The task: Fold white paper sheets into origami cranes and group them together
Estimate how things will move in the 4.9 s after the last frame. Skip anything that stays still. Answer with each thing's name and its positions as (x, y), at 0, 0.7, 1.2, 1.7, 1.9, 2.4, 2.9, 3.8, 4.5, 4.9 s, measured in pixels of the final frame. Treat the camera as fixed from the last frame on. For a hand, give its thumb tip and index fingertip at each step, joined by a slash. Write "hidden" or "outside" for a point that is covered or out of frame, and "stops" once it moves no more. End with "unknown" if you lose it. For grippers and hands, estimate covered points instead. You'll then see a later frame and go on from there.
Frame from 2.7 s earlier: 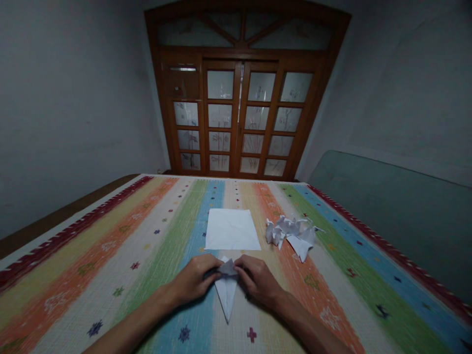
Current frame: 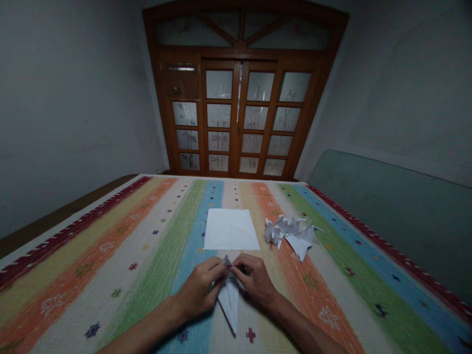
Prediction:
partly folded white paper crane: (229, 290) (226, 292) (226, 288) (225, 280) stops
left hand: (222, 278)/(227, 282) (229, 264)/(230, 271) (226, 258)/(223, 268) (219, 271)/(223, 260) (217, 270)/(220, 256) (219, 270)/(222, 271) (218, 271)/(222, 272) (212, 289)/(225, 271) (214, 276)/(225, 271) (217, 268)/(225, 268)
right hand: (230, 267)/(231, 273) (230, 271)/(228, 275) (231, 273)/(226, 273) (233, 272)/(227, 257) (233, 271)/(228, 247) (232, 269)/(226, 271) (232, 273)/(220, 266) (243, 292)/(223, 263) (235, 271)/(229, 266) (230, 290)/(226, 261)

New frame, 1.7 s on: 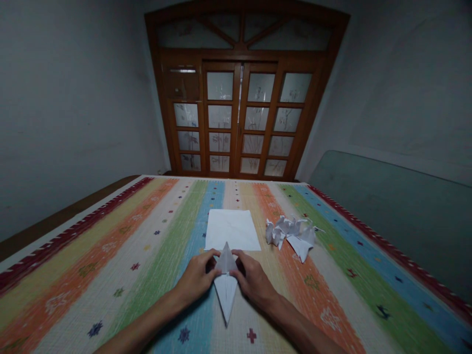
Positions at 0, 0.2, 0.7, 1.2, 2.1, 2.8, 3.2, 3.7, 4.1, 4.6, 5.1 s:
partly folded white paper crane: (226, 280) (225, 280) (226, 281) (226, 281) (226, 282) (226, 278) (226, 282) (230, 280) (232, 278) (229, 262) (232, 260)
left hand: (219, 271)/(224, 261) (218, 270)/(221, 256) (220, 270)/(222, 271) (219, 271)/(223, 273) (213, 289)/(226, 271) (214, 276)/(226, 271) (218, 268)/(226, 268) (222, 266)/(226, 267) (226, 269)/(221, 262) (223, 266)/(219, 264) (226, 269)/(227, 265)
right hand: (234, 272)/(227, 258) (234, 271)/(229, 247) (233, 269)/(227, 271) (232, 273)/(221, 266) (244, 293)/(224, 263) (236, 271)/(229, 267) (231, 290)/(227, 261) (237, 271)/(225, 266) (239, 266)/(229, 263) (234, 268)/(230, 261) (231, 267)/(233, 259)

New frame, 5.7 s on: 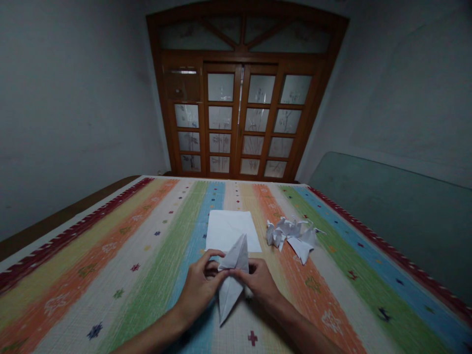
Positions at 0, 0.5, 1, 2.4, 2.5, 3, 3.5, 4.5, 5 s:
partly folded white paper crane: (233, 275) (230, 275) (227, 269) (226, 281) (226, 281) (226, 287) (225, 287) (230, 285) (230, 285)
left hand: (232, 270)/(225, 258) (226, 262)/(222, 271) (230, 266)/(214, 253) (217, 272)/(223, 263) (218, 272)/(225, 264) (224, 273)/(225, 272) (217, 277)/(223, 282) (228, 307)/(229, 298) (226, 304)/(225, 301)
right hand: (227, 272)/(226, 270) (228, 271)/(229, 263) (230, 266)/(238, 250) (238, 275)/(233, 270) (237, 275)/(232, 271) (234, 277)/(230, 276) (243, 286)/(229, 288) (239, 300)/(234, 296) (242, 292)/(236, 294)

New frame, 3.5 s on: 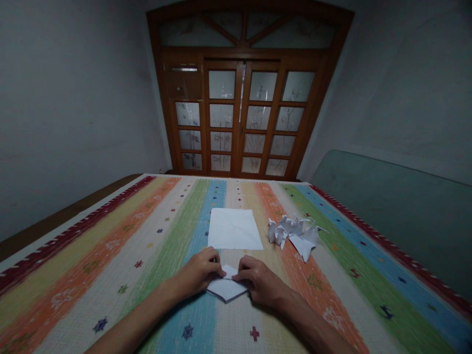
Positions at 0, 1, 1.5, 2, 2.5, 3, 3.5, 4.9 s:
left hand: (219, 274)/(225, 278) (230, 303)/(231, 295) (228, 301)/(227, 297) (224, 301)/(226, 298) (222, 290)/(223, 294) (223, 285)/(220, 290) (226, 290)/(219, 289) (224, 289)/(215, 290)
right hand: (245, 283)/(231, 285) (241, 296)/(236, 293) (244, 289)/(238, 291) (243, 289)/(238, 291) (244, 286)/(237, 285) (247, 286)/(241, 287) (253, 286)/(251, 282) (231, 288)/(243, 279)

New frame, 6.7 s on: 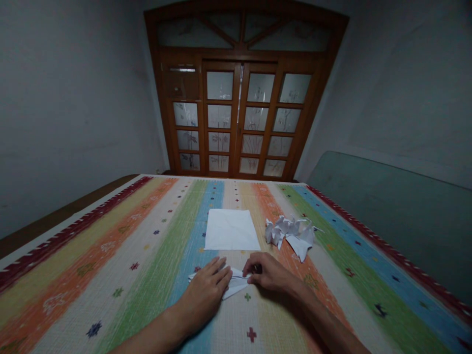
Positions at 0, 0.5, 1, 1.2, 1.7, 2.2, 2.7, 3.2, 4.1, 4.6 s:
partly folded white paper crane: (234, 281) (234, 281) (233, 281) (232, 282) (227, 277) (227, 281) (227, 281) (226, 276) (225, 257) (224, 256)
left hand: (225, 286)/(235, 276) (222, 289)/(236, 279) (223, 288)/(235, 279) (224, 285)/(234, 277) (222, 275)/(228, 274) (218, 272)/(224, 272) (219, 277)/(220, 273) (218, 275)/(217, 274) (211, 263)/(214, 268) (218, 253)/(213, 255)
right hand: (249, 283)/(243, 278) (244, 288)/(241, 282) (242, 285)/(236, 281) (240, 283)/(236, 280) (239, 275)/(237, 277) (242, 273)/(237, 273) (242, 272)/(239, 268) (241, 273)/(237, 268) (246, 266)/(238, 267) (243, 273)/(234, 272)

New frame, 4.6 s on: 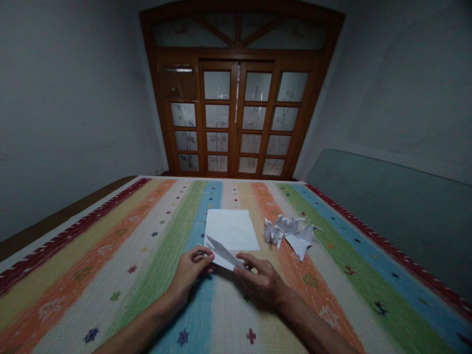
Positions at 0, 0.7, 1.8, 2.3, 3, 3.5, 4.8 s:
partly folded white paper crane: (223, 257) (219, 265) (223, 271) (223, 274) (224, 275) (226, 275) (228, 272)
left hand: (216, 254)/(211, 256) (208, 267)/(204, 268) (219, 259)/(222, 255) (216, 264)/(220, 265) (216, 269)/(223, 273) (225, 289)/(228, 278) (219, 271)/(225, 275)

